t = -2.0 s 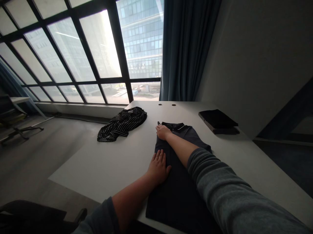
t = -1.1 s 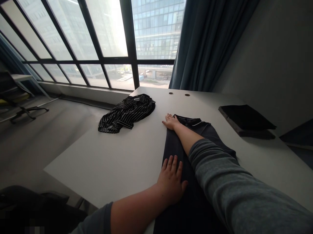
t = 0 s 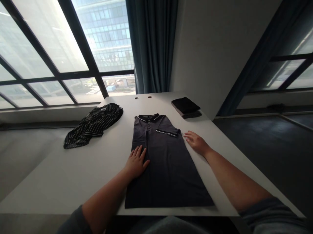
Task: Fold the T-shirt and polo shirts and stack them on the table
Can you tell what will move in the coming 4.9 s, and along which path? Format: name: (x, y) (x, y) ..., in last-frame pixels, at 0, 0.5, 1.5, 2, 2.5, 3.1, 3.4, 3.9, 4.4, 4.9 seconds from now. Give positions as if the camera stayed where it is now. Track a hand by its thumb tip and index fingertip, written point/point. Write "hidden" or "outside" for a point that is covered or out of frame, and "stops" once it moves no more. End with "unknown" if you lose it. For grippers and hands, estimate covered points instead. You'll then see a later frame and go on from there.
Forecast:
dark gray polo shirt with white-trimmed collar: (162, 156) (162, 156) (157, 153) (153, 153) (152, 152) (151, 151) (151, 153) (150, 152) (151, 154) (152, 154)
left hand: (148, 160)/(146, 149) (197, 189)/(203, 185) (186, 194)/(187, 192) (177, 198)/(177, 196) (161, 199)/(160, 198) (165, 191)/(166, 181) (167, 190)/(168, 171) (169, 195)/(169, 173) (144, 137)/(143, 131) (148, 138)/(148, 132)
right hand: (187, 140)/(182, 137) (186, 132)/(183, 132) (166, 119)/(164, 119) (159, 119)/(158, 120) (154, 121)/(155, 120) (154, 122)/(155, 118) (153, 136)/(154, 130) (151, 136)/(153, 129) (156, 134)/(155, 128) (152, 140)/(151, 132)

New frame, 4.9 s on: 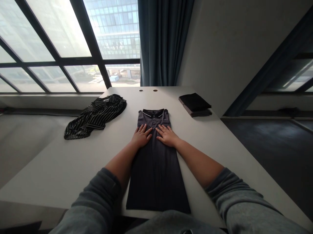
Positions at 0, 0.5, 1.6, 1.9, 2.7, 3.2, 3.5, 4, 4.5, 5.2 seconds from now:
dark gray polo shirt with white-trimmed collar: (156, 152) (156, 152) (155, 154) (155, 155) (155, 153) (155, 145) (155, 139) (155, 136) stops
left hand: (152, 135)/(152, 128) (142, 143)/(143, 134) (125, 202)/(131, 203) (125, 204)/(133, 203) (128, 196)/(135, 192) (130, 169)/(132, 166) (133, 150)/(133, 150) (137, 142)/(135, 143) (145, 144)/(146, 141) (152, 157)/(153, 145)
right hand: (157, 137)/(155, 128) (164, 143)/(160, 136) (189, 204)/(182, 203) (190, 205)/(181, 203) (187, 198)/(177, 196) (183, 173)/(179, 172) (178, 149)/(177, 149) (173, 141)/(173, 142) (169, 143)/(166, 137) (160, 156)/(157, 143)

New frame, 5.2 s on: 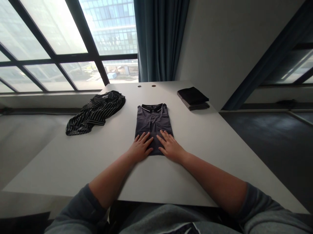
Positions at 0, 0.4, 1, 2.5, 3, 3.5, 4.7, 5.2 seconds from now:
dark gray polo shirt with white-trimmed collar: (154, 129) (154, 130) (155, 136) (157, 150) (158, 151) (158, 150) (157, 146) (157, 150)
left hand: (152, 149)/(153, 138) (138, 156)/(141, 155) (138, 161)/(139, 162) (139, 116)/(139, 115) (141, 116)/(140, 114) (142, 114)/(141, 109) (139, 117)/(138, 111) (138, 131)/(140, 130)
right hand: (159, 148)/(156, 137) (174, 154)/(169, 154) (180, 160)/(175, 163) (167, 113)/(167, 113) (165, 113)/(166, 110) (163, 113)/(164, 108) (166, 115)/(172, 101) (170, 130)/(164, 130)

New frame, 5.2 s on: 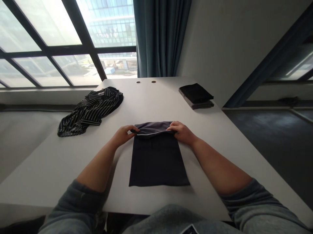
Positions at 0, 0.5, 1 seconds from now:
left hand: (136, 133)/(139, 131) (132, 141)/(141, 138) (151, 133)/(151, 124)
right hand: (172, 131)/(166, 131) (174, 137)/(167, 138) (158, 134)/(158, 124)

